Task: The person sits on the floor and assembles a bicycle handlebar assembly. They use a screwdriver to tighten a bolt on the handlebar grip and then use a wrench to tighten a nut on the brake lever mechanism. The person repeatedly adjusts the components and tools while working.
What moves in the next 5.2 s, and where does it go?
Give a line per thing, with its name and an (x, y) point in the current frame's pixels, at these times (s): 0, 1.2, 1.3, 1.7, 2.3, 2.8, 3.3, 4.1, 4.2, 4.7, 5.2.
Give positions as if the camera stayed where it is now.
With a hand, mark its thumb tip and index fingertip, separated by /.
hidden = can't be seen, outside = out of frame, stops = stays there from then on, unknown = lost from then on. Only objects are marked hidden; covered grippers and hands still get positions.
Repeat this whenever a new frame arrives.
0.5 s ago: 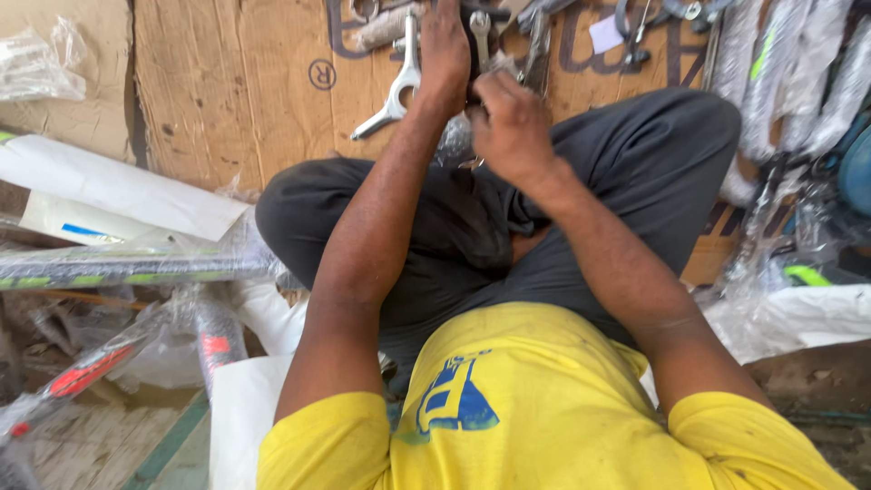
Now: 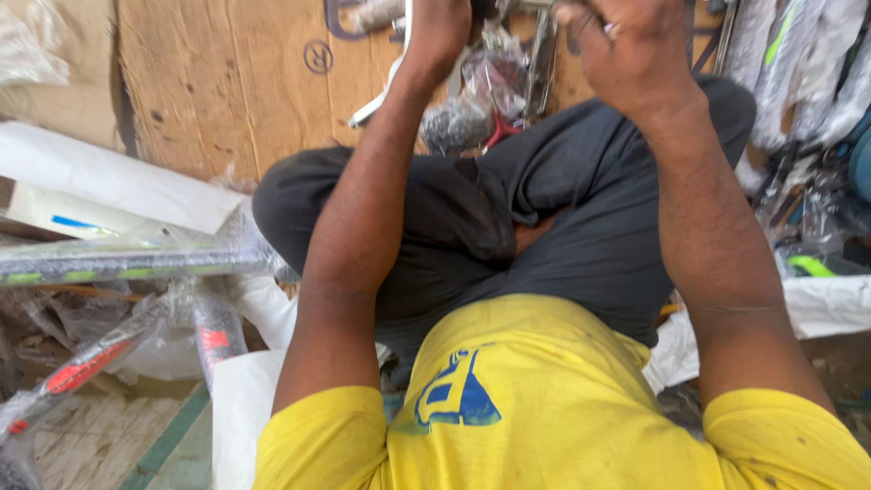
black brake caliper: (482, 11) hidden hidden hidden hidden (488, 0) outside outside outside (466, 1) (493, 9)
small steel wrench: (547, 4) outside (517, 2) outside outside outside outside (517, 8) (517, 7) hidden hidden
left hand: outside/(476, 17) outside outside outside outside outside outside outside outside outside outside
right hand: (561, 12)/(575, 8) outside (532, 1)/outside outside (530, 5)/outside (515, 10)/(533, 1) outside (524, 26)/outside (523, 10)/outside (507, 2)/outside outside

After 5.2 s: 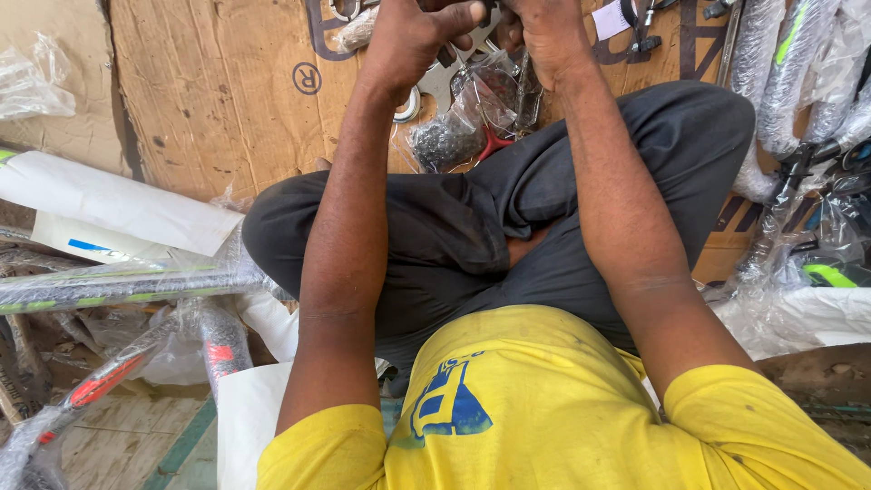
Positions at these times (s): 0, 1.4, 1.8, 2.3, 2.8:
black brake caliper: (479, 22) (486, 21) (462, 15) stops
left hand: (479, 11)/(475, 9) (497, 38)/(497, 31) (491, 20)/(480, 33) (490, 18)/(485, 23) (494, 25)/(484, 32)
right hand: outside/(504, 9) outside/(500, 10) outside (510, 24)/outside (526, 33)/(509, 3)

